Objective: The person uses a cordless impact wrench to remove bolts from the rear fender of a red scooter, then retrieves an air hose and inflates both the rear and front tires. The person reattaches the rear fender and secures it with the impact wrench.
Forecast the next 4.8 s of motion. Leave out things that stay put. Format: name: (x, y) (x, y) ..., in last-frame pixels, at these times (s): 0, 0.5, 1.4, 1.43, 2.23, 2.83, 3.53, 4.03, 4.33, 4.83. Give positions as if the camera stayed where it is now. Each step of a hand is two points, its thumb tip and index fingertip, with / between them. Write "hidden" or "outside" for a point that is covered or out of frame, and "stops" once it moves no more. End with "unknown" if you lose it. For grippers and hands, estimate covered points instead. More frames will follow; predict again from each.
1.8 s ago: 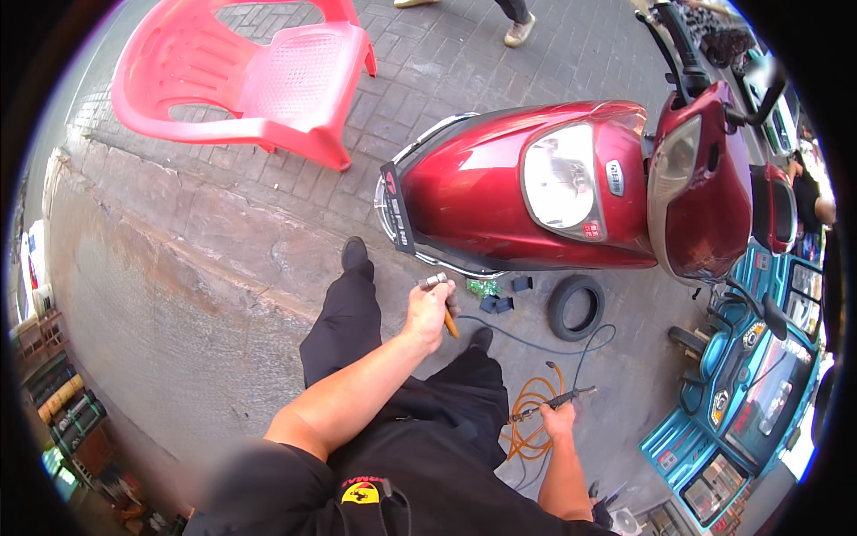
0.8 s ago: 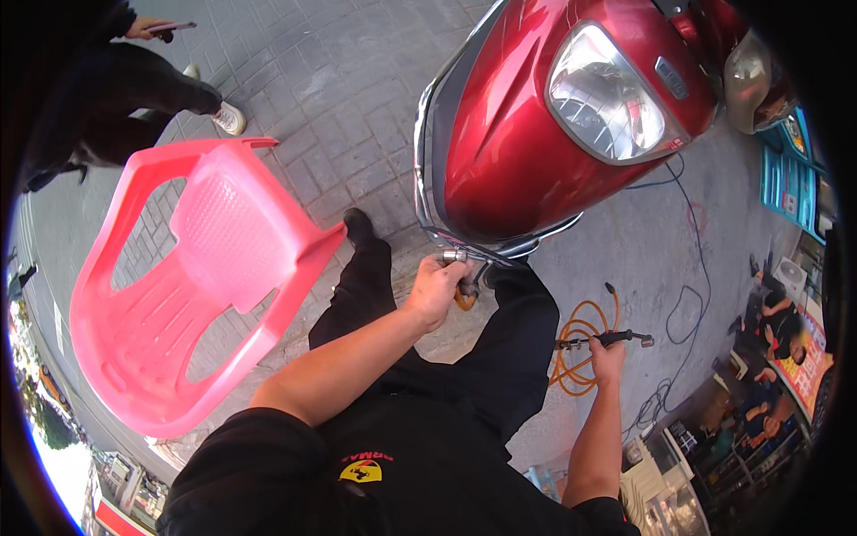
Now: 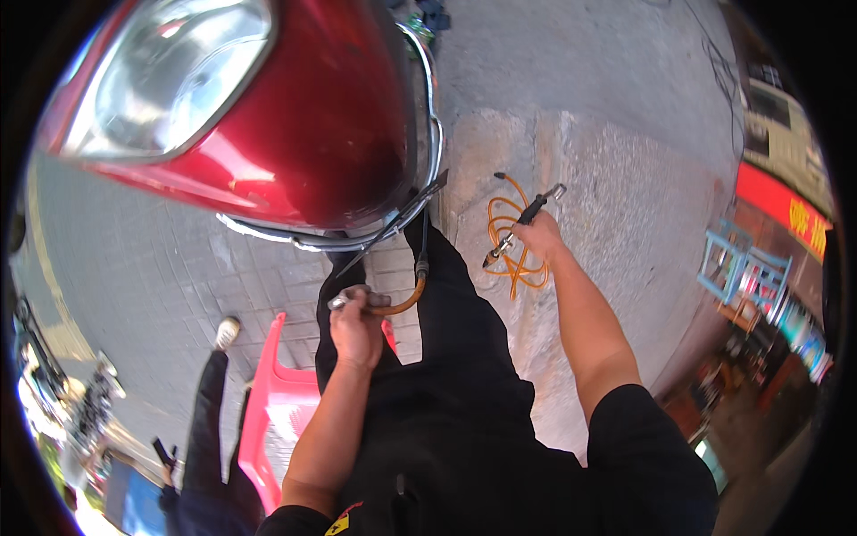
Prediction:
metal air chuck with short orange lead on blue hose: (364, 303) (388, 264) (359, 193) (358, 192) (386, 182) (382, 178) (360, 171) (348, 166) stops
tire inflator wand with coiled orange hose: (513, 241) (499, 231) stops
left hand: (360, 290)/(366, 291) (393, 250)/(397, 254) (336, 160)/(341, 160) (335, 156)/(340, 157) (334, 130)/(343, 129) (336, 132)/(349, 136) (345, 137)/(352, 132) (343, 135)/(353, 139) (338, 131)/(348, 134) (346, 134)/(354, 139)
right hand: (514, 229)/(524, 227) (505, 224)/(510, 226) (371, 200)/(366, 199) (370, 197)/(364, 197) (408, 165)/(382, 167) (404, 159)/(378, 162) (358, 161)/(353, 164) (347, 163)/(348, 164) stops

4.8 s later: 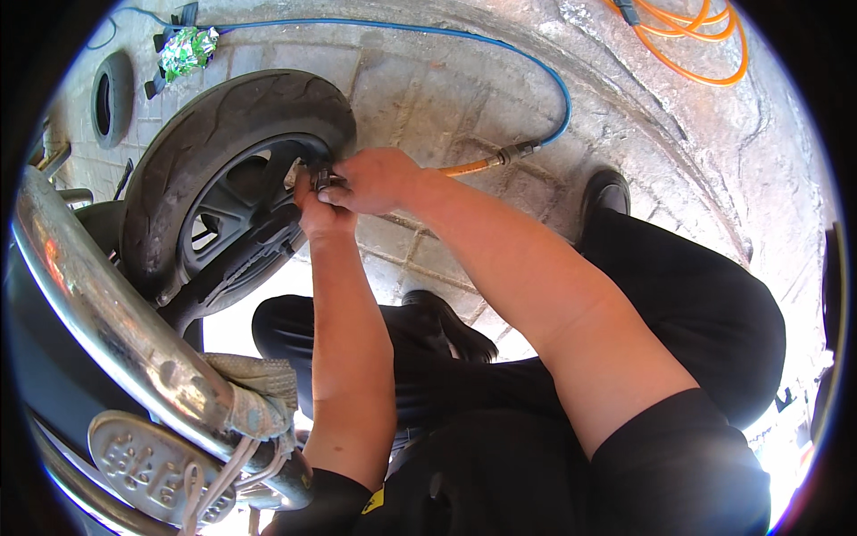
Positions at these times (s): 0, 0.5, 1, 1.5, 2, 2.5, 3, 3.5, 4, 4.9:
metal air chuck with short orange lead on blue hose: (348, 184) (351, 182) (350, 173) (349, 158) (351, 158) (354, 165) (349, 164) (352, 164) (344, 164) (343, 164)
left hand: (300, 168)/(316, 156) (301, 197)/(297, 179) (316, 178)/(306, 162) (316, 174)/(297, 161) (313, 171)/(299, 160) (317, 175)/(304, 162) (307, 169)/(305, 161) (326, 182)/(314, 172) (306, 177)/(308, 170) (314, 177)/(315, 169)
right hand: (329, 199)/(347, 186) (333, 209)/(346, 196) (335, 198)/(348, 182) (344, 171)/(343, 166) (344, 172)/(344, 168) (342, 178)/(341, 174) (337, 174)/(340, 166) (347, 172)/(352, 155) (206, 99)/(243, 89) (202, 94)/(250, 99)

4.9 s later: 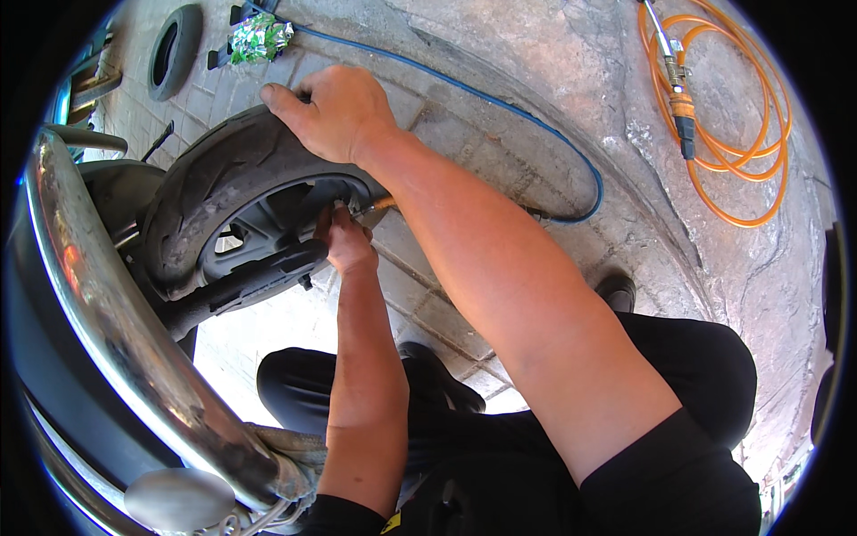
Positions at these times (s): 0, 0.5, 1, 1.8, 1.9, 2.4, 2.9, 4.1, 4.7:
metal air chuck with short orange lead on blue hose: (376, 205) (377, 204) (375, 203) (395, 232) (415, 220) (421, 162) (423, 179) stops
left hand: (346, 209)/(349, 202) (340, 206)/(342, 199) (338, 204)/(337, 198) (341, 232)/(344, 217) (347, 237)/(348, 221) (334, 221)/(337, 224) (339, 203)/(344, 207) (350, 217)/(339, 208) (343, 221)/(342, 214)
right hand: (267, 101)/(310, 121) (269, 99)/(307, 119) (266, 100)/(308, 119) (414, 242)/(433, 239) (433, 227)/(446, 232) (422, 182)/(433, 201) (425, 197)/(435, 215) stops

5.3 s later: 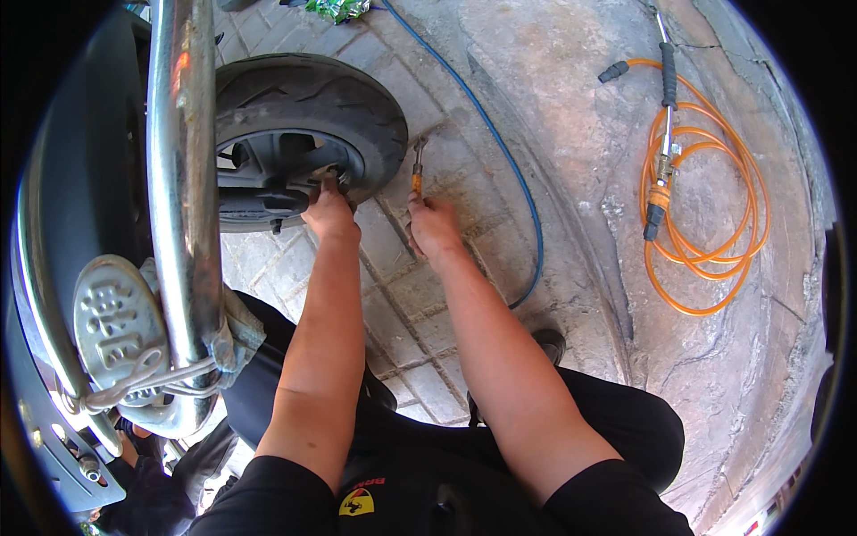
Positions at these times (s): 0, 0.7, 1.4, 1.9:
metal air chuck with short orange lead on blue hose: (416, 181) (399, 197) (466, 200) (513, 285)
tire inflator wand with coiled orange hose: (691, 188) (691, 188) (677, 190) (722, 244)
left hand: (323, 175)/(330, 174) (392, 190)/(400, 202) (472, 210)/(477, 222) (565, 299)/(562, 304)
right hand: (410, 194)/(409, 216) (408, 235)/(411, 232) (634, 244)/(659, 221) (720, 326)/(726, 289)

